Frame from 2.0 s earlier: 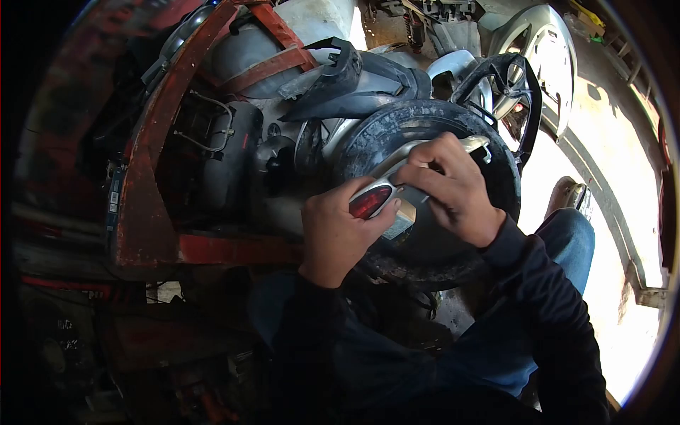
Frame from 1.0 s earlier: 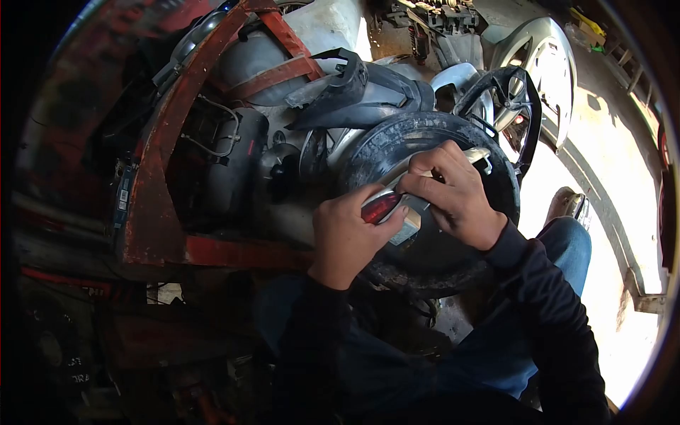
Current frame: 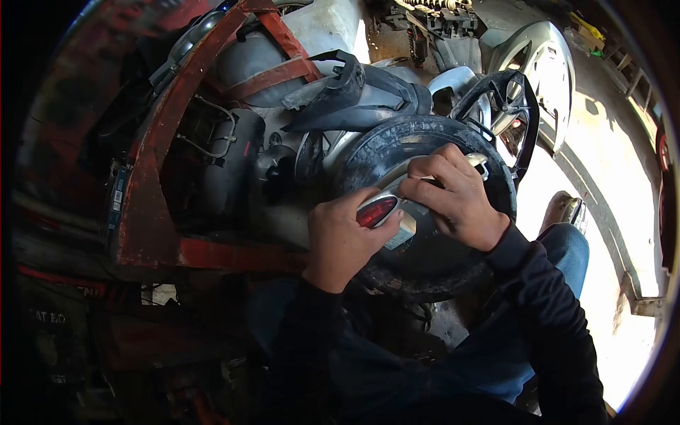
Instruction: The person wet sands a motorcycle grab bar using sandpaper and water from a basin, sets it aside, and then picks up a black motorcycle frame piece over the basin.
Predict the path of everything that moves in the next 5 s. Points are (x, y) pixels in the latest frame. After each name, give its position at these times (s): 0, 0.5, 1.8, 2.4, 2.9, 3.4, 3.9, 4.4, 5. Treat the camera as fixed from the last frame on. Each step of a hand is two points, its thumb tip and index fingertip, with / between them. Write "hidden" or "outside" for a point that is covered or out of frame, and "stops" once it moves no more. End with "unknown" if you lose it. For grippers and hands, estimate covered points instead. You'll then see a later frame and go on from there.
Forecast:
silver motorcycle grab bar with red reflector: (393, 193) (390, 194) (391, 196) (395, 197) (396, 196) (395, 196) (390, 196) (392, 187) (366, 166)
dark sandpaper piece: (423, 183) (414, 202) (419, 201) (433, 190) (431, 184) (427, 181) (418, 176) (434, 164) (429, 228)
left hand: (396, 213)/(379, 192) (395, 211)/(380, 190) (394, 217)/(378, 196) (397, 219)/(383, 197) (403, 221)/(386, 199) (401, 222)/(383, 197) (397, 220)/(379, 196) (392, 221)/(372, 181) (365, 185)/(344, 159)
right hand: (418, 202)/(403, 190) (415, 201)/(394, 188) (430, 230)/(402, 199) (443, 219)/(407, 200) (445, 215)/(404, 204) (442, 213)/(407, 207) (441, 203)/(403, 202) (446, 195)/(420, 179) (428, 227)/(429, 222)

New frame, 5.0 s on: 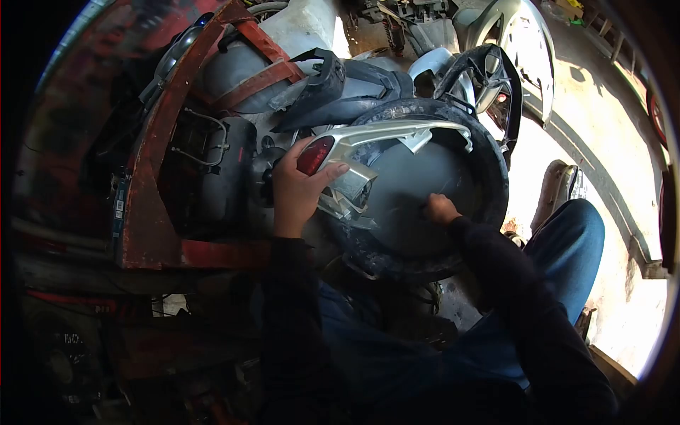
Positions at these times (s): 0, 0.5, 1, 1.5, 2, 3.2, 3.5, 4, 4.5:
silver motorcycle grab bar with red reflector: (345, 149) (336, 178) (333, 168) hidden hidden (352, 213) (345, 171) (339, 179) (342, 185)
dark sandpaper piece: (425, 209) (402, 163) (334, 186) (368, 203) hidden (390, 155) (328, 201) (341, 187) (346, 200)
left hand: (346, 166)/(324, 145) (335, 181)/(320, 162) (336, 207)/(326, 176) unknown
right hand: (424, 208)/(424, 203) (409, 166)/(405, 153) (342, 204)/(335, 183) (315, 221)/(335, 188) (289, 203)/(337, 171) (391, 155)/(392, 151) (348, 207)/(342, 198) (356, 200)/(345, 189) (365, 210)/(357, 206)

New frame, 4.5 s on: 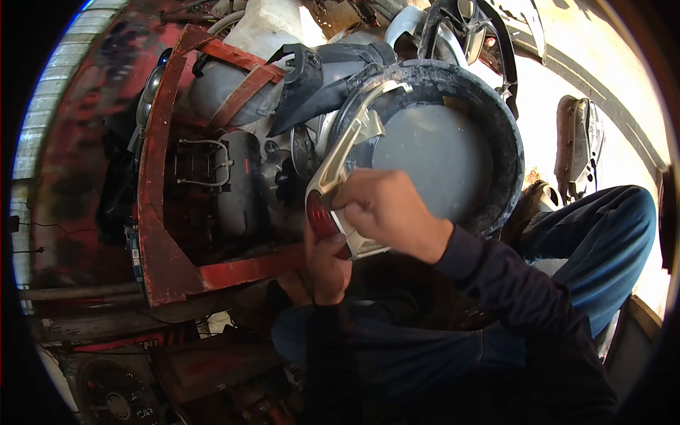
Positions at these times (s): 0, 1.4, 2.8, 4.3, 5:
silver motorcycle grab bar with red reflector: (329, 181) (350, 206) (340, 219) (336, 206) (365, 227)
dark sandpaper piece: (330, 198) (367, 228) hidden hidden (424, 238)
left hand: (340, 242)/(317, 193) (305, 221)/(320, 189) (322, 230)/(303, 211) (320, 217)/(312, 205) (346, 238)/(335, 226)
right hand: (353, 203)/(345, 200) (370, 264)/(358, 242) (324, 154)/(326, 144) (375, 109)/(362, 102) (441, 261)/(427, 246)

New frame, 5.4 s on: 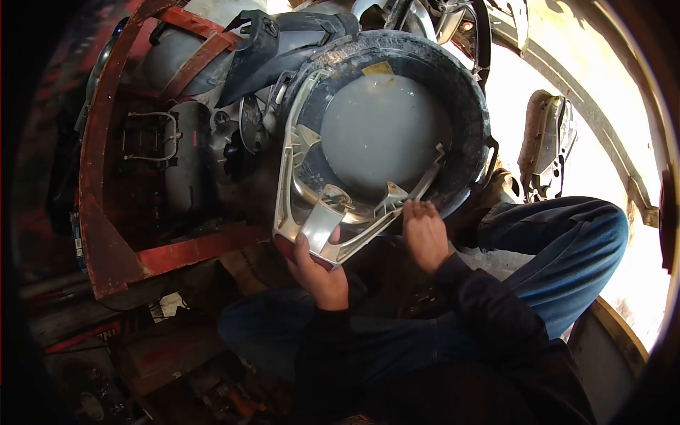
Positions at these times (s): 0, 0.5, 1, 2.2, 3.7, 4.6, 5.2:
silver motorcycle grab bar with red reflector: (321, 221) (321, 222) (321, 219) (323, 217) (323, 214) (327, 215) (299, 223)
dark sandpaper piece: hidden hidden hidden hidden hidden (402, 208) (430, 179)
left hand: (297, 234)/(287, 220) (299, 237)/(290, 223) (298, 234)/(287, 218) (272, 250)/(294, 211) (270, 246)/(287, 210) (259, 253)/(290, 206) (267, 241)/(262, 202)
right hand: (409, 221)/(411, 202) (405, 228)/(403, 207) (397, 240)/(391, 218) (362, 255)/(339, 234) (384, 240)/(371, 219) (419, 223)/(404, 207) (448, 182)/(435, 173)

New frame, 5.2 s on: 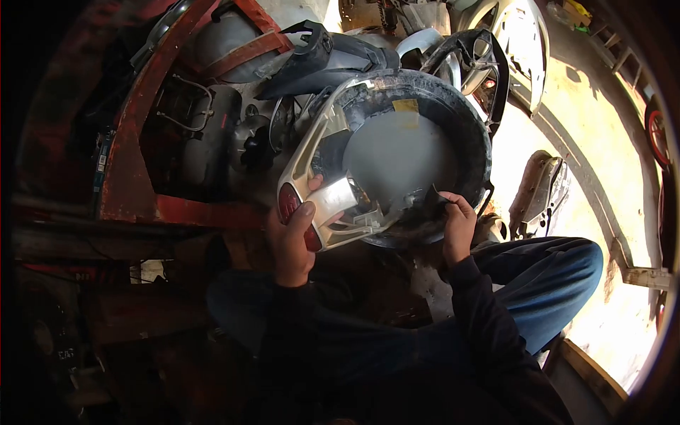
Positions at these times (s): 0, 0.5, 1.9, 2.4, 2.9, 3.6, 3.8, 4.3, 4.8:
silver motorcycle grab bar with red reflector: (333, 198) (339, 149) (384, 155) (367, 153) (393, 160) (398, 171) (391, 174) stops
dark sandpaper piece: (433, 201) (441, 185) (429, 186) (409, 163) (422, 194) (420, 201) (373, 146) (402, 147) (372, 139)
left hand: (305, 203)/(304, 175) (327, 226)/(320, 167) (380, 183)/(388, 164) (344, 148)/(338, 154) (361, 148)/(353, 149) (355, 148)/(341, 145) (363, 146)/(358, 145) (361, 150)/(330, 141) (358, 152)/(334, 141)
right hand: (448, 206)/(439, 196) (458, 188)/(447, 176) (428, 186)/(428, 179) (413, 176)/(410, 171) (421, 189)/(421, 187) (416, 209)/(420, 196) (379, 145)/(373, 135) (407, 143)/(402, 136) (373, 133)/(367, 132)

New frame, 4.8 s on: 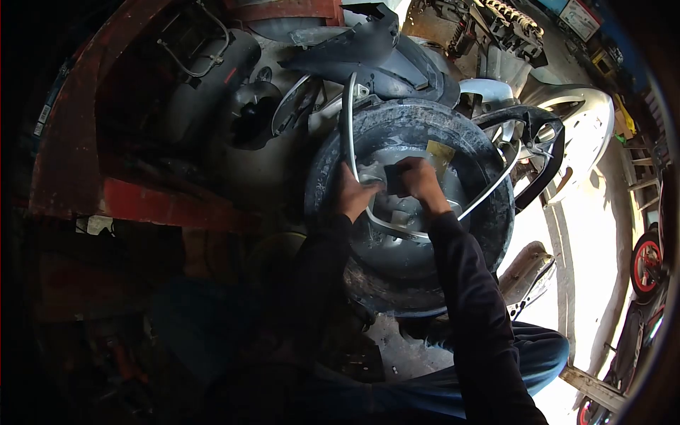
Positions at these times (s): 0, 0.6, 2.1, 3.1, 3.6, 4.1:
dark sandpaper piece: (396, 178) (406, 181) (403, 176) (409, 204) (418, 211) (467, 219)
left hand: (372, 183)/(350, 158) (372, 188)/(366, 164) (383, 178)/(381, 178) (370, 192)/(346, 176) (401, 212)/(405, 218) (379, 199)/(385, 207)
right hand: (401, 173)/(393, 167) (414, 175)/(403, 168) (403, 170)/(401, 165) (409, 196)/(409, 189) (421, 223)/(418, 218) (468, 222)/(464, 218)

